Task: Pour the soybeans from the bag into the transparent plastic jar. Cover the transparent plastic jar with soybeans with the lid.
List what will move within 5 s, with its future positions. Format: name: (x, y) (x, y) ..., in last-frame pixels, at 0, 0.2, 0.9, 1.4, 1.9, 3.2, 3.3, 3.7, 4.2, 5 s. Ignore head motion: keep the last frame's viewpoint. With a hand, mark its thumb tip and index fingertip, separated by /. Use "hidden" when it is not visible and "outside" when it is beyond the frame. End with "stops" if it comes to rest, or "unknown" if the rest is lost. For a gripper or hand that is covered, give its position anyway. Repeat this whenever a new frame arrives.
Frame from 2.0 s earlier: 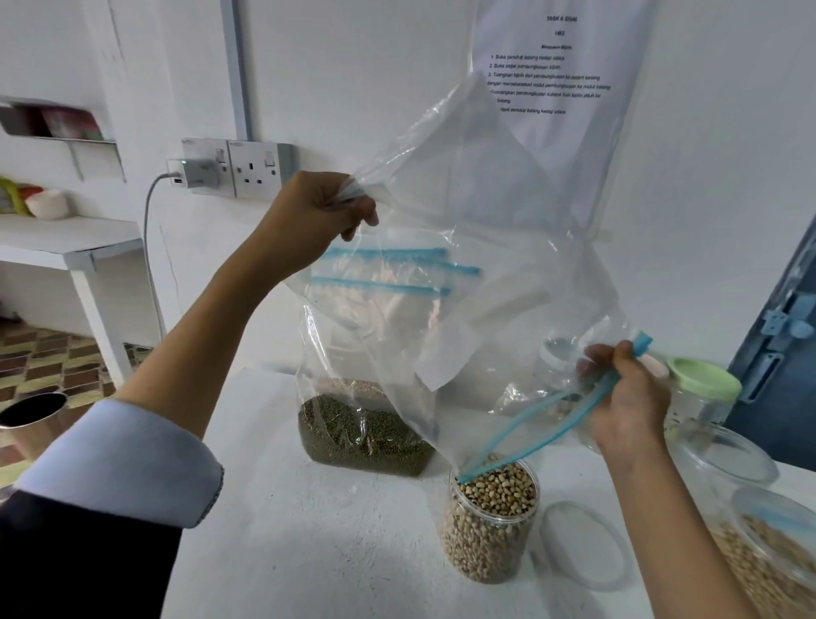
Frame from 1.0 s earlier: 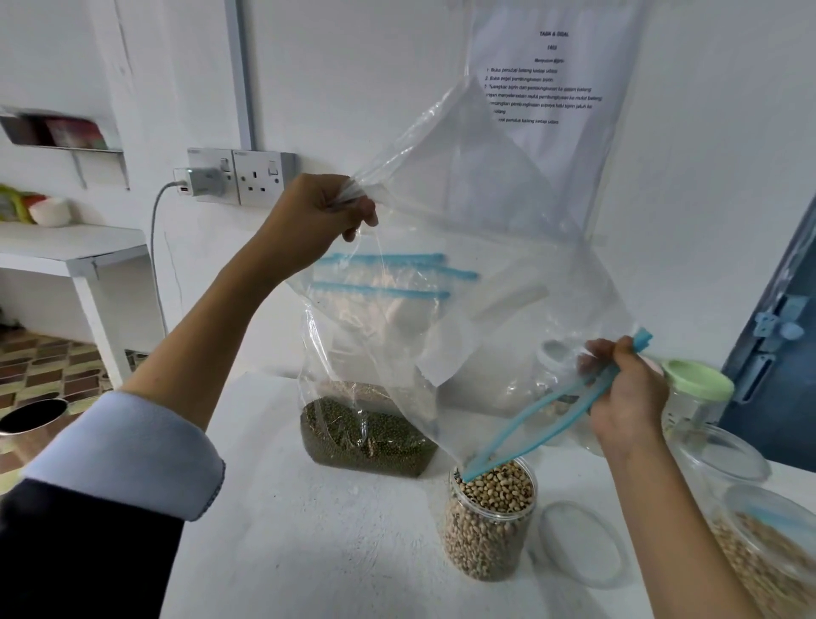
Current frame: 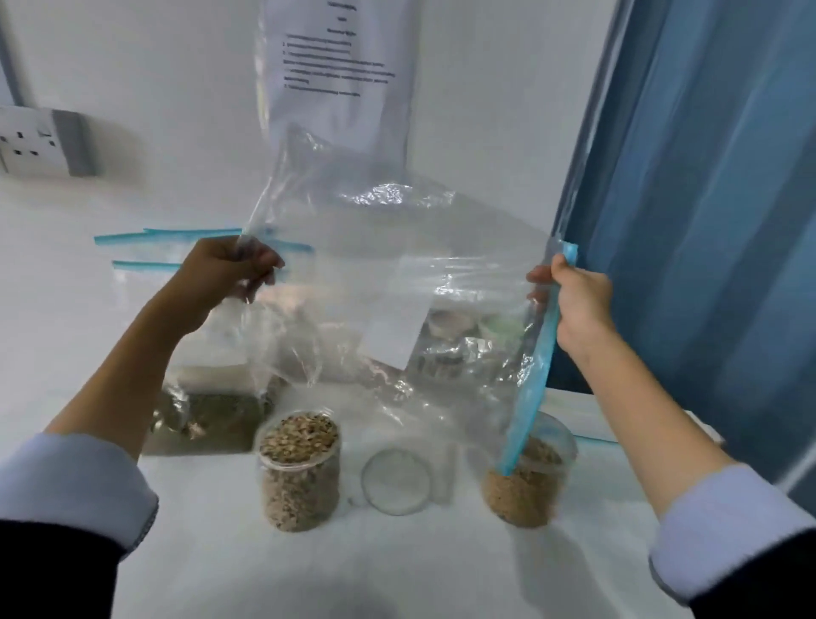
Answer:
empty clear zip bag with blue seal: (402, 300) (516, 331) (720, 431) (655, 430) (657, 529) (652, 535) (653, 535) (645, 522) stops
clear round jar lid: (396, 481) (396, 481) (396, 481) (396, 481) (396, 481) (396, 481) (396, 481) (396, 481) (396, 481) (381, 391)
long white cardboard box: (599, 416) (599, 416) (599, 416) (599, 416) (599, 416) (621, 408) (616, 421) stops
left hand: (271, 261)/(282, 268) (395, 293)/(404, 301) (731, 317)/(675, 358) (583, 378)/(613, 381) (624, 422)/(564, 391) (627, 513)/(588, 450) (628, 512)/(586, 451) (635, 407)/(604, 402) (367, 357)/(357, 359) (261, 428)/(281, 410)
right hand: (557, 255)/(539, 272) (673, 275)/(660, 294) (719, 291)/(733, 320) (759, 320)/(760, 354) (694, 457)/(709, 463) (693, 436)/(697, 439) (695, 453)/(698, 459) (666, 371)/(657, 380) (424, 389)/(420, 393) (353, 383)/(405, 374)

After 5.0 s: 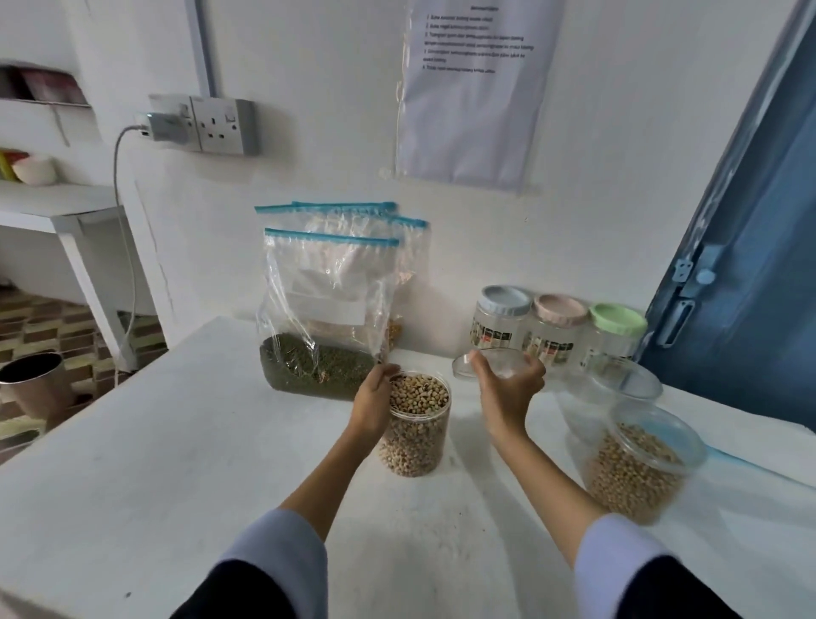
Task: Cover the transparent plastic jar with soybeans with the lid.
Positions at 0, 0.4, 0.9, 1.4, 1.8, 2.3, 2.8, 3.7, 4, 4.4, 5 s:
clear plastic jar of soybeans: (414, 425) (410, 431) (409, 429) (409, 430) (409, 442) (441, 456) (601, 535) (708, 580) (678, 542) stops
clear round jar lid: (492, 365) (416, 383) (413, 391) (414, 395) (411, 401) (443, 411) (594, 476) (697, 519) (712, 527) stops
clear plastic jar: (606, 398) (606, 398) (606, 398) (606, 398) (606, 398) (606, 398) (606, 398) (606, 398) (596, 402) (583, 406) (453, 415)
clear round jar lid: (624, 376) (624, 376) (624, 376) (624, 376) (624, 376) (624, 376) (624, 376) (624, 376) (613, 378) (596, 377) (457, 389)
left hand: (383, 382)/(399, 369) (376, 371)/(412, 381) (391, 377)/(414, 381) (377, 381)/(413, 387) (396, 459)/(411, 387) (454, 483)/(434, 402) (627, 574)/(582, 457) (699, 604)/(660, 484) (553, 495)/(546, 477) (447, 426)/(450, 420) (453, 436)/(416, 369)
right hand: (468, 353)/(517, 353) (416, 400)/(436, 373) (408, 424)/(432, 390) (394, 421)/(433, 398) (381, 421)/(388, 367) (407, 410)/(425, 380) (550, 473)/(565, 434) (634, 513)/(654, 448) (588, 392)/(611, 362) (548, 388)/(567, 362) (428, 346)/(450, 349)

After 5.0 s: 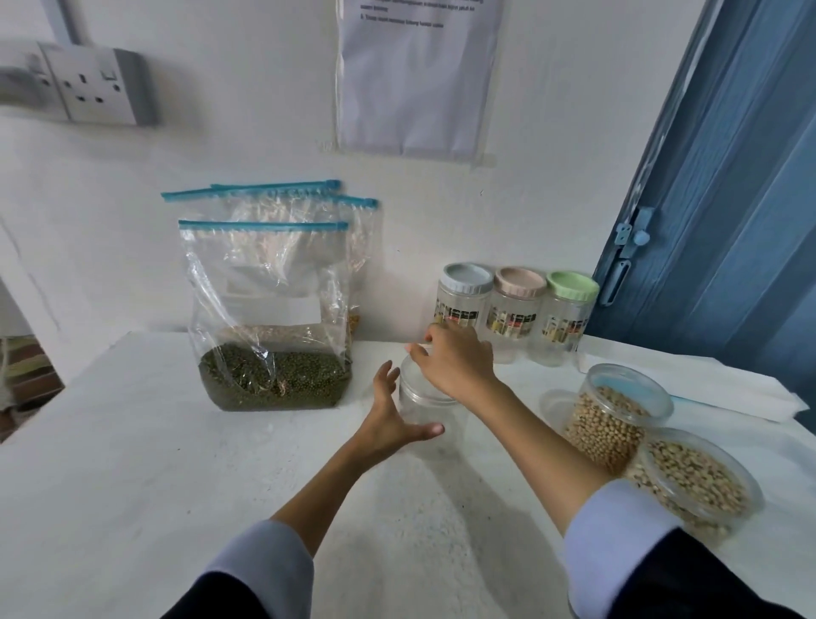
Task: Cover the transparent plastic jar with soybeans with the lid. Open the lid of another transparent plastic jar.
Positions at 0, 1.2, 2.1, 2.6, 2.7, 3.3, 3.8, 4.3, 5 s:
clear plastic jar: (431, 402) (435, 411) (432, 419) (431, 423) (430, 424) (426, 423) (428, 415) (429, 420) (417, 393)
clear round jar lid: (433, 376) (439, 372) (440, 384) (433, 387) (432, 387) (441, 373) (512, 396) (501, 439) (490, 430)
left hand: (447, 429)/(391, 362) (449, 412)/(438, 384) (447, 434)/(427, 381) (453, 434)/(422, 378) (454, 435)/(421, 380) (440, 447)/(427, 383) (444, 447)/(428, 387) (450, 448)/(421, 382) (331, 252)/(330, 254)
right hand: (408, 338)/(428, 337) (373, 353)/(399, 388) (377, 385)/(393, 384) (391, 399)/(393, 355) (398, 399)/(391, 354) (411, 390)/(395, 358) (498, 357)/(523, 362) (465, 438)/(504, 419) (417, 252)/(436, 247)

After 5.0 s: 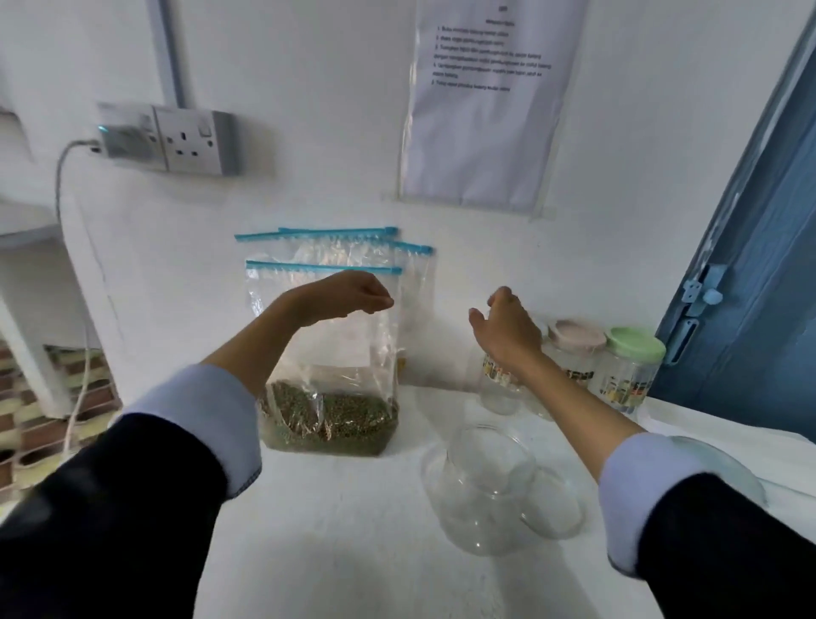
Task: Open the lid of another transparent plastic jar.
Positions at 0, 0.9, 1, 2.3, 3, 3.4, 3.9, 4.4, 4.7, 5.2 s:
zip bag of green mung beans: (326, 364) (334, 363) (335, 361) (334, 356) (332, 366) (328, 372) (327, 379) (328, 369) (328, 367) (348, 353)
left hand: (390, 301)/(388, 302) (377, 280)/(379, 266) (383, 268)/(384, 263) (250, 249)/(221, 220) (341, 294)/(339, 299) (284, 324)/(282, 318) (245, 322)/(238, 330) (300, 306)/(284, 310) (295, 279)/(291, 321) (262, 398)/(277, 420)
right hand: (474, 304)/(493, 299) (383, 275)/(385, 280) (379, 270)/(384, 282) (438, 245)/(427, 254) (340, 268)/(353, 309) (359, 297)/(364, 314) (384, 280)/(403, 279) (261, 230)/(304, 264) (274, 255)/(291, 269) (321, 225)/(327, 243)

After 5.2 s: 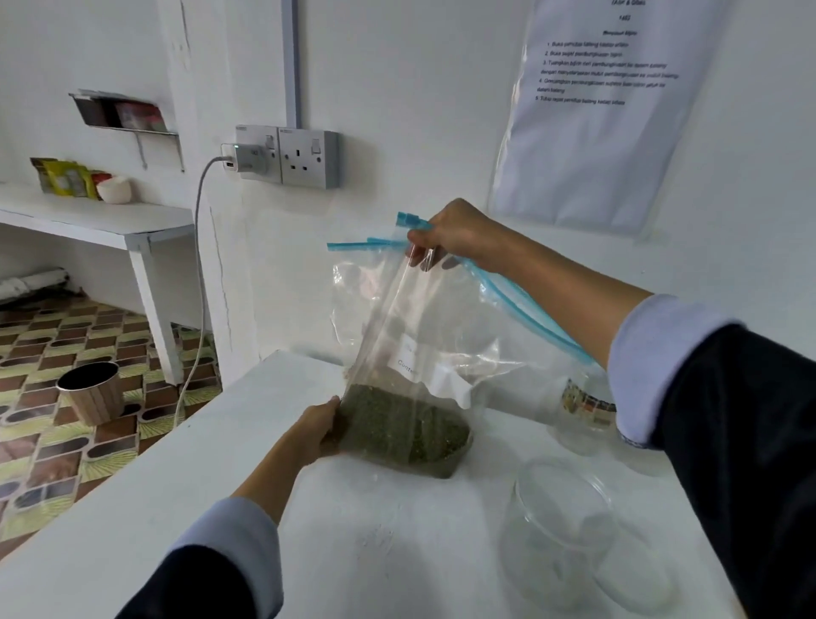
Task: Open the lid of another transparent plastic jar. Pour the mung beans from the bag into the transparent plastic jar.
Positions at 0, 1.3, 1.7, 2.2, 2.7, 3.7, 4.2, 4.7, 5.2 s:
zip bag of green mung beans: (421, 364) (473, 336) (473, 330) (467, 326) (471, 336) (465, 365) (469, 351) (466, 351) (462, 349)
left hand: (336, 396)/(347, 419) (349, 303)/(356, 294) (328, 267)/(335, 265) (314, 278)/(333, 281) (310, 213)/(332, 244) (308, 189)/(331, 223) (316, 169)/(339, 200) (313, 166)/(336, 203) (300, 164)/(324, 200)
right hand: (409, 236)/(412, 254) (545, 219)/(547, 214) (564, 197)/(563, 196) (565, 195)/(559, 201) (634, 215)/(623, 230) (664, 304)/(640, 306) (666, 294)/(655, 301) (660, 296)/(652, 303) (648, 290)/(641, 297)

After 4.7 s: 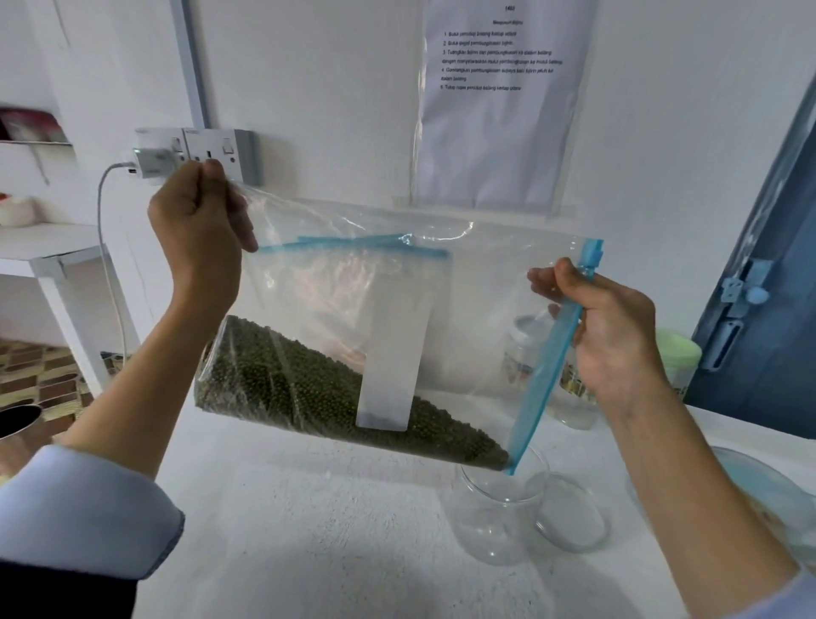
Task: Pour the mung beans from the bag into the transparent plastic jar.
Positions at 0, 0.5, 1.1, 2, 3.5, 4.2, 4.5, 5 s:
zip bag of green mung beans: (386, 334) (381, 332) (369, 333) (362, 338) (354, 342) (351, 341) stops
left hand: (206, 164)/(235, 200) (190, 162)/(221, 197) (175, 164)/(195, 203) (172, 188)/(188, 231) (155, 188)/(178, 227) (139, 175)/(166, 216) stops
right hand: (553, 261)/(547, 269) (543, 258)/(537, 265) (530, 255)/(519, 261) (516, 254)/(507, 267) (508, 247)/(496, 266) (500, 244)/(489, 258) (499, 245)/(489, 258) (496, 247)/(484, 263)

